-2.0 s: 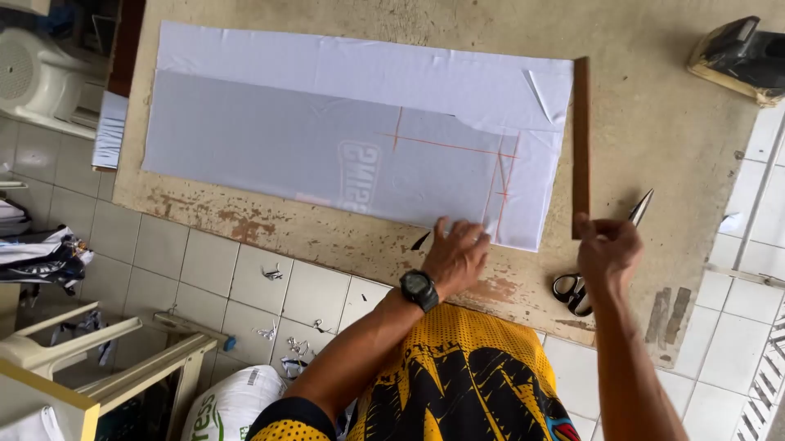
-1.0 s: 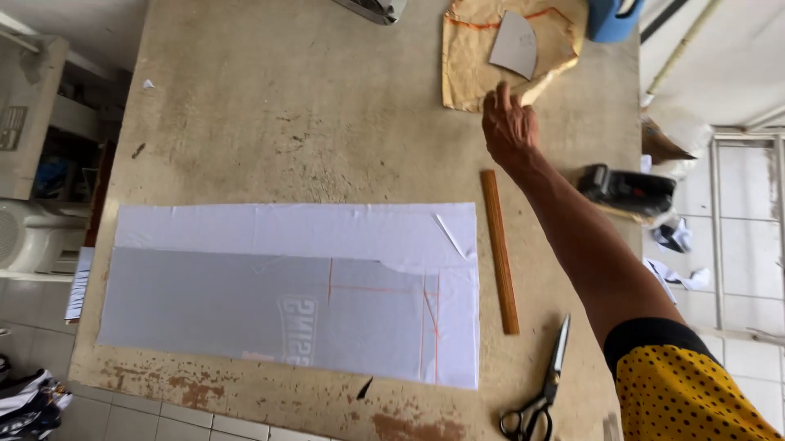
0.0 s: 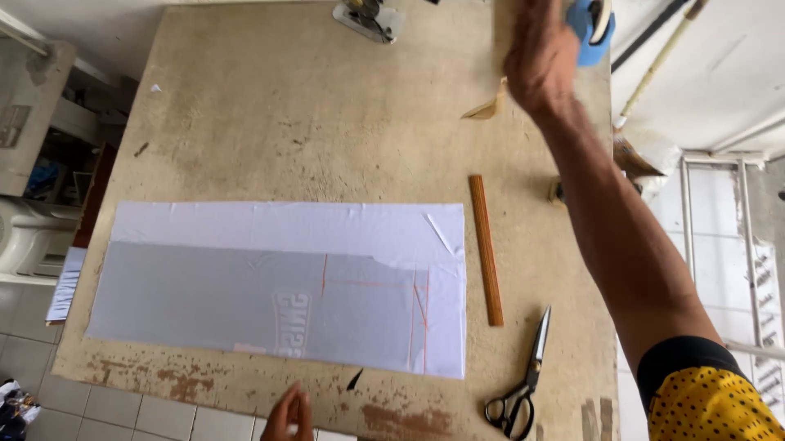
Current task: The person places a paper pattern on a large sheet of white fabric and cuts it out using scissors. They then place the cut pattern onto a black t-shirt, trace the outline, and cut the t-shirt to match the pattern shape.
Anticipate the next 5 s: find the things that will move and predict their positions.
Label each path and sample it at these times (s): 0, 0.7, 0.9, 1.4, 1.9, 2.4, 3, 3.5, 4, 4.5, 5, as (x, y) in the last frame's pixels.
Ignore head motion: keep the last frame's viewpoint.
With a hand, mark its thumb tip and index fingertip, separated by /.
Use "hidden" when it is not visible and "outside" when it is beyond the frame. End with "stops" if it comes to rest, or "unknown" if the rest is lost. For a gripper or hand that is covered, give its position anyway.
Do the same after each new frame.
tan paper pattern with orange edge: (505, 61) (286, 364) (285, 363) (303, 329) (319, 320) (318, 315) stops
left hand: (308, 400)/(300, 384) (266, 324)/(270, 304) (260, 325)/(259, 302) (219, 315)/(185, 286) (239, 297)/(203, 270) (241, 295)/(194, 264) (351, 298)/(331, 261) stops
right hand: (533, 13)/(529, 5) (320, 373)/(340, 350) (319, 352)/(346, 345) (437, 316)/(445, 330) (432, 328)/(445, 330) (434, 325)/(438, 306) (431, 320)/(438, 300) (431, 321)/(438, 300) (437, 316)/(445, 297) stops

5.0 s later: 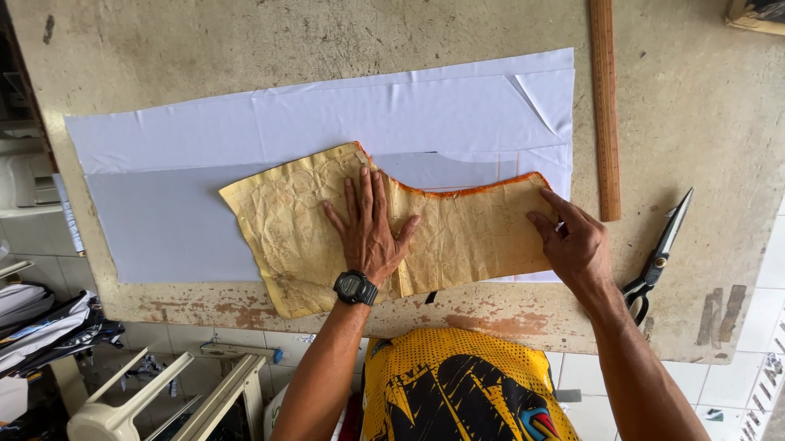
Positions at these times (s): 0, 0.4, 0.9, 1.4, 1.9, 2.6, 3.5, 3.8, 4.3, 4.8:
red tailor's chalk: hidden hidden hidden hidden hidden hidden hidden (573, 206) (389, 164) (392, 175)
right hand: (531, 216)/(542, 190) (530, 213)/(541, 189) (531, 215)/(542, 192) (530, 221)/(539, 199) (529, 221)/(539, 197) (530, 221)/(539, 198) (532, 221)/(541, 197) (577, 215)/(559, 179) (403, 166)/(392, 157) (400, 182)/(392, 169)

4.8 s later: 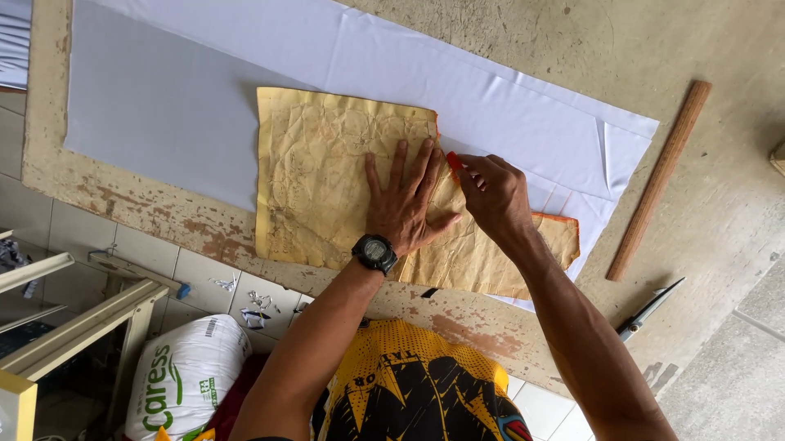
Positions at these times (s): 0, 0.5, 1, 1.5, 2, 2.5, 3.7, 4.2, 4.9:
tan paper pattern with orange edge: (411, 206) (410, 206) (406, 213) (405, 211) (408, 213) (404, 215) outside hidden hidden
folded white fabric: (337, 129) (337, 129) (337, 129) (337, 129) (337, 129) (337, 129) (337, 129) (355, 132) (356, 124)
red tailor's chalk: (454, 162) (442, 134) (483, 196) (477, 191) (567, 206) (630, 239) (628, 270) hidden hidden
left hand: (460, 211)/(440, 150) (457, 210)/(439, 150) (461, 213)/(442, 151) (458, 214)/(442, 151) (459, 214)/(444, 151) (427, 205)/(415, 168) outside (354, 92)/(350, 73) (408, 188)/(400, 158)
right hand: (459, 172)/(457, 156) (445, 147)/(444, 133) (500, 204)/(490, 200) (494, 200)/(484, 197) (574, 217)/(559, 207) (630, 246)/(636, 233) (640, 239)/(632, 253) (597, 190)/(604, 194) (547, 298)/(556, 291)

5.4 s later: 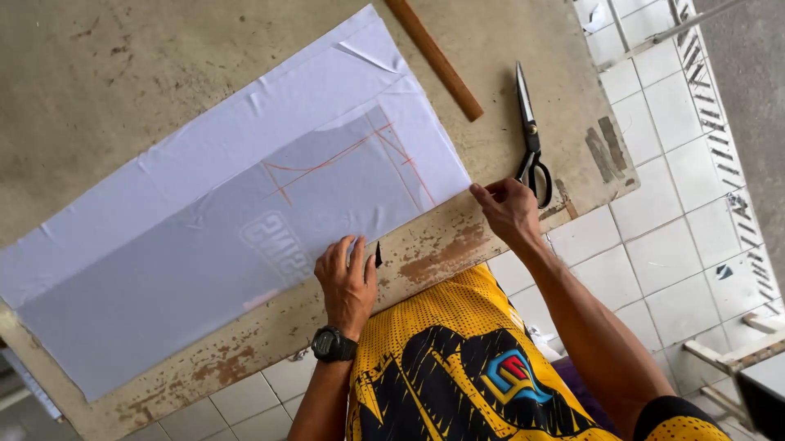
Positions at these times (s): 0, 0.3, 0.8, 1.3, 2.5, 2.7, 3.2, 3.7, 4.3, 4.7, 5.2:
black-handled tailor's scissors: (532, 141) (532, 141) (532, 141) (532, 141) (532, 141) (526, 145) (540, 163) (454, 285) (437, 259) (440, 269) (438, 266)
left hand: (370, 258)/(363, 241) (368, 256)/(365, 242) (406, 266)/(377, 226) (401, 265)/(379, 228) (428, 257)/(409, 218) (427, 255)/(407, 219) (405, 244)/(394, 220) (393, 231)/(398, 211) (393, 228)/(399, 209) (471, 250)/(480, 205) (488, 244)/(490, 188)
right hand: (470, 190)/(483, 196) (469, 184)/(472, 190) (456, 200)/(455, 191) (449, 195)/(446, 182) (510, 157)/(511, 141) (513, 178)/(526, 157) (519, 204)/(535, 188) (447, 323)/(467, 304) (437, 296)/(452, 282) (435, 297)/(453, 286) (430, 298)/(452, 293)

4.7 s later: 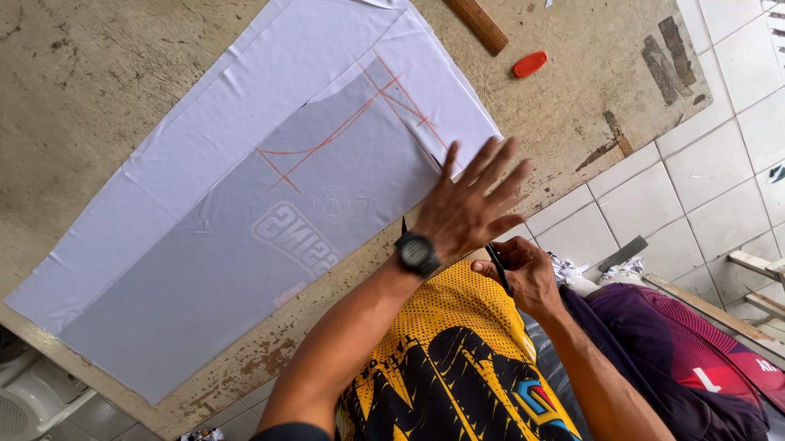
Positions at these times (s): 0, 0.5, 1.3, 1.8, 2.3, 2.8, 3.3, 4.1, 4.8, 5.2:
black-handled tailor's scissors: (481, 233) (478, 230) (465, 225) (456, 217) (445, 207) (442, 194) (440, 190) (454, 137) (472, 143) (456, 135)
left hand: (521, 215)/(527, 160) (537, 203)/(537, 137) (529, 200)/(532, 133) (520, 203)/(527, 132) (517, 208)/(530, 136) (512, 197)/(527, 125) (516, 191)/(531, 113) (567, 153)/(553, 95) (533, 88)/(487, 13) (521, 69)/(482, 0)
right hand: (480, 266)/(497, 250) (475, 268)/(497, 257) (454, 258)/(476, 248) (439, 252)/(462, 244) (426, 243)/(449, 239) (420, 231)/(446, 241) (412, 219)/(436, 222) (504, 188)/(516, 173) (489, 190)/(510, 171) (471, 176)/(492, 156)

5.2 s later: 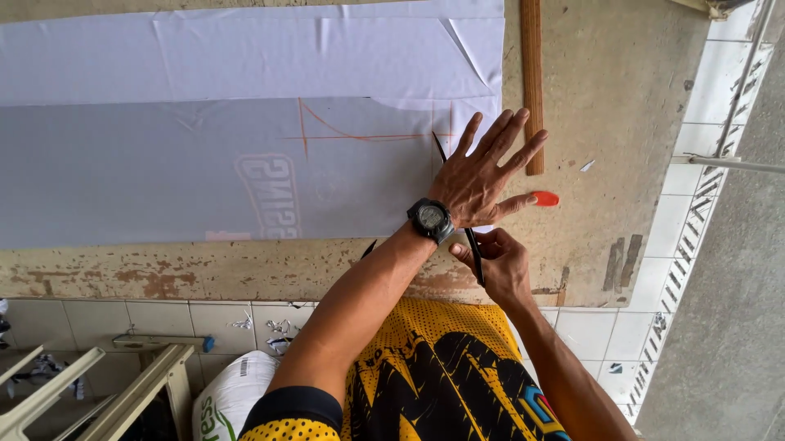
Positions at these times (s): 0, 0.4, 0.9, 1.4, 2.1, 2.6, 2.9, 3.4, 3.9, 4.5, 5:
folded white fabric: (239, 125) (239, 125) (239, 125) (239, 125) (239, 125) (225, 150) (253, 176) stops
black-handled tailor's scissors: (464, 214) (464, 214) (461, 202) (458, 186) (552, 291) (599, 255) (615, 227) (614, 220) stops
dark-framed eyeglasses: hidden hidden hidden hidden hidden hidden hidden hidden hidden (622, 180) outside
left hand: (535, 200)/(546, 136) (538, 199)/(545, 127) (535, 187)/(541, 114) (533, 172)/(537, 96) (456, 198)/(457, 201) (491, 174)/(496, 149) outside outside unknown
right hand: (448, 249)/(470, 243) (449, 245)/(471, 238) (445, 231)/(466, 226) (445, 216)/(467, 213) (549, 323)/(554, 321) (581, 306)/(598, 279) (604, 265)/(615, 247) (706, 293)/(720, 296) outside (643, 179)/(627, 183) outside

